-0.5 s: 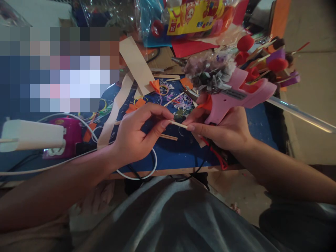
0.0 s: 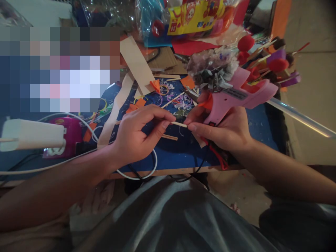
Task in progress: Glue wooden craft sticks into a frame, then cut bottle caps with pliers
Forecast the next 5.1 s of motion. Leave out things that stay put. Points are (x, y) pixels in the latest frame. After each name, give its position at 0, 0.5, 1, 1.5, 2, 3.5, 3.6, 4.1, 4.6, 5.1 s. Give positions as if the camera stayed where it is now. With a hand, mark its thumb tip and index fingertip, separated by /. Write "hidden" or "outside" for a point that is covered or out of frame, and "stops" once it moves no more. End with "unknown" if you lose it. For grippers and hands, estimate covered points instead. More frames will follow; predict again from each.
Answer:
pink hot glue gun: (230, 86) (228, 87) (229, 81) (224, 93) (212, 99) (232, 81) (234, 82) (231, 86) (226, 87) (225, 88)
thin wooden craft stick: (179, 125) (180, 127) (180, 129) (178, 125) (168, 128) (178, 118) (179, 117) (180, 117) (178, 118) (177, 119)
left hand: (166, 121)/(173, 122) (169, 123)/(176, 127) (169, 125)/(176, 128) (168, 123)/(175, 123) (178, 132)/(175, 129) (174, 122)/(170, 117) (175, 121)/(169, 117) (173, 116)/(169, 116) (174, 121)/(173, 119) (174, 123)/(171, 120)
right hand: (183, 133)/(199, 103) (185, 131)/(197, 107) (189, 116)/(197, 100) (179, 137)/(191, 107) (178, 144)/(187, 115) (180, 129)/(200, 100) (181, 128)/(202, 100) (180, 130)/(198, 102) (181, 119)/(197, 103) (178, 123)/(195, 104)

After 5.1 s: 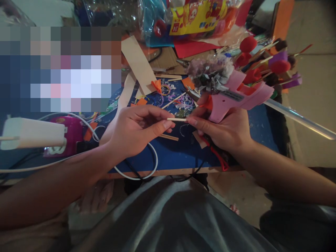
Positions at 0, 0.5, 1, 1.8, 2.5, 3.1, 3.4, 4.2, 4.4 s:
pink hot glue gun: (228, 89) (226, 94) (232, 93) (231, 91) (233, 91) (229, 96) (226, 99) (230, 102) (232, 99)
thin wooden craft stick: (179, 120) (179, 125) (181, 128) (183, 131) (180, 121) (178, 122) (178, 128) (181, 137) (180, 134)
left hand: (176, 123)/(172, 120) (174, 127)/(172, 125) (175, 132)/(185, 132) (176, 132)/(182, 135) (168, 124)/(172, 118) (171, 122)/(171, 123) (173, 129)/(172, 132) (180, 138)/(179, 142) (177, 132)/(179, 136)
right hand: (180, 123)/(197, 105) (181, 130)/(193, 111) (181, 130)/(194, 114) (183, 132)/(197, 113) (182, 125)/(198, 109) unknown

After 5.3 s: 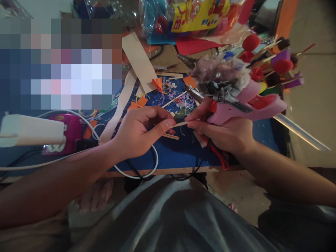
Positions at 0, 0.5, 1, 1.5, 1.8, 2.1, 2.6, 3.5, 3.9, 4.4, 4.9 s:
pink hot glue gun: (235, 97) (234, 100) (238, 96) (229, 96) (227, 95) (227, 93) (241, 90) (221, 105) (225, 101) (248, 85) (260, 77)
thin wooden craft stick: (180, 124) (179, 130) (181, 122) (180, 124) (180, 123) (179, 122) (181, 121) (194, 141) (192, 139) (187, 127) (184, 121)
left hand: (183, 126)/(173, 128) (189, 128)/(173, 134) (175, 124)/(171, 125) (179, 122)/(168, 127) (172, 121)/(167, 126) (168, 115)/(163, 126) (170, 112)/(168, 125) (182, 135)/(178, 140) (179, 132)/(178, 136) (174, 124)/(170, 129) (171, 122)/(165, 128)
right hand: (179, 126)/(190, 120) (180, 129)/(191, 122) (180, 125)/(194, 118) (181, 126)/(193, 118) (181, 123)/(193, 118) (180, 122)/(195, 114) (182, 120)/(196, 115) (180, 139)/(184, 129) (180, 137)/(189, 124) (189, 126)/(198, 113) (195, 115)/(210, 105)

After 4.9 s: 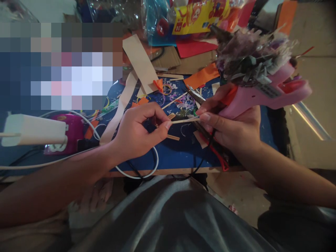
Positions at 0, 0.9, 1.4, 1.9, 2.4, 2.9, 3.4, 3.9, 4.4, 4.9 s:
pink hot glue gun: (258, 78) (272, 74) (256, 77) (241, 86) (236, 93) (242, 92) (236, 97) (222, 106) (234, 106) (238, 106)
thin wooden craft stick: (185, 121) (182, 112) (185, 111) (189, 118) (186, 124) (185, 123) (181, 126) (179, 129) (179, 130) (180, 132)
left hand: (171, 123)/(166, 129) (165, 119)/(160, 123) (167, 119)/(164, 123) (173, 124)/(169, 127) (174, 117)/(167, 120) (179, 116)/(167, 117) (183, 123)/(169, 117) (180, 131)/(174, 126) (182, 132)/(174, 128) (181, 130)/(174, 133)
right hand: (195, 116)/(210, 106) (209, 107)/(223, 91) (194, 114)/(207, 98) (185, 125)/(202, 109) (185, 139)/(195, 119) (191, 141)/(201, 116) (184, 138)/(196, 123) (182, 140)/(185, 129) (184, 138)/(187, 131) (189, 137)/(194, 130)

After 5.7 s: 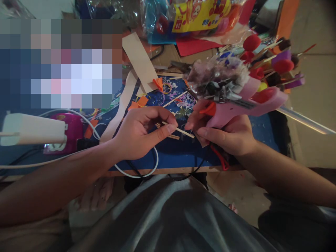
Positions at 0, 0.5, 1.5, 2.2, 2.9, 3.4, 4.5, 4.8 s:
pink hot glue gun: (233, 96) (231, 101) (224, 102) (229, 98) (287, 64) (247, 74) (233, 86) (241, 75)
thin wooden craft stick: (178, 130) (176, 126) (174, 124) (172, 121) (160, 118) (156, 114) (182, 114) (190, 103)
left hand: (180, 127)/(173, 130) (187, 128)/(171, 127) (187, 121)/(174, 125) (178, 112)/(172, 119) (172, 103)/(167, 105) (160, 96)/(156, 94) (178, 122)/(172, 118) (171, 139)/(174, 137)
right hand: (192, 135)/(192, 112) (185, 135)/(189, 120) (183, 130)/(183, 120) (187, 126)/(181, 112) (211, 93)/(244, 70) (203, 103)/(211, 94) (186, 120)/(195, 110) (192, 110)/(205, 99)

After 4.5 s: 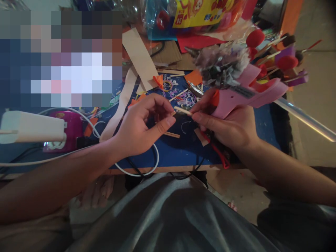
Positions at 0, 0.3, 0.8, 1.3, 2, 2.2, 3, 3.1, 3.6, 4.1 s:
pink hot glue gun: (236, 83) (245, 71) (243, 71) (235, 79) (230, 86) (227, 91) (248, 92) (247, 93) (237, 99) (236, 106)
thin wooden craft stick: (183, 111) (191, 101) (190, 102) (184, 113) (184, 122) (182, 125) (183, 130) (184, 131) (184, 140) (182, 143)
short wooden craft stick: (171, 134) (171, 135) (180, 138) (174, 117) (176, 124) (176, 126) (180, 129) (180, 131) (179, 138) (177, 141)
left hand: (179, 120)/(172, 116) (171, 137)/(175, 135) (178, 137)/(187, 138) (180, 119)/(176, 117) (186, 139)/(176, 124) (183, 139)/(175, 128) (180, 148)/(175, 130) (181, 148)/(176, 127) (180, 159)/(191, 116) (165, 180)/(191, 119)
right hand: (187, 118)/(196, 108) (193, 107)/(206, 96) (191, 110)/(204, 96) (186, 126)/(198, 102) (183, 132)/(196, 107) (181, 134)/(194, 111) (190, 127)/(192, 122) (190, 129)/(192, 124) (188, 136)/(192, 126) (182, 135)/(184, 132)

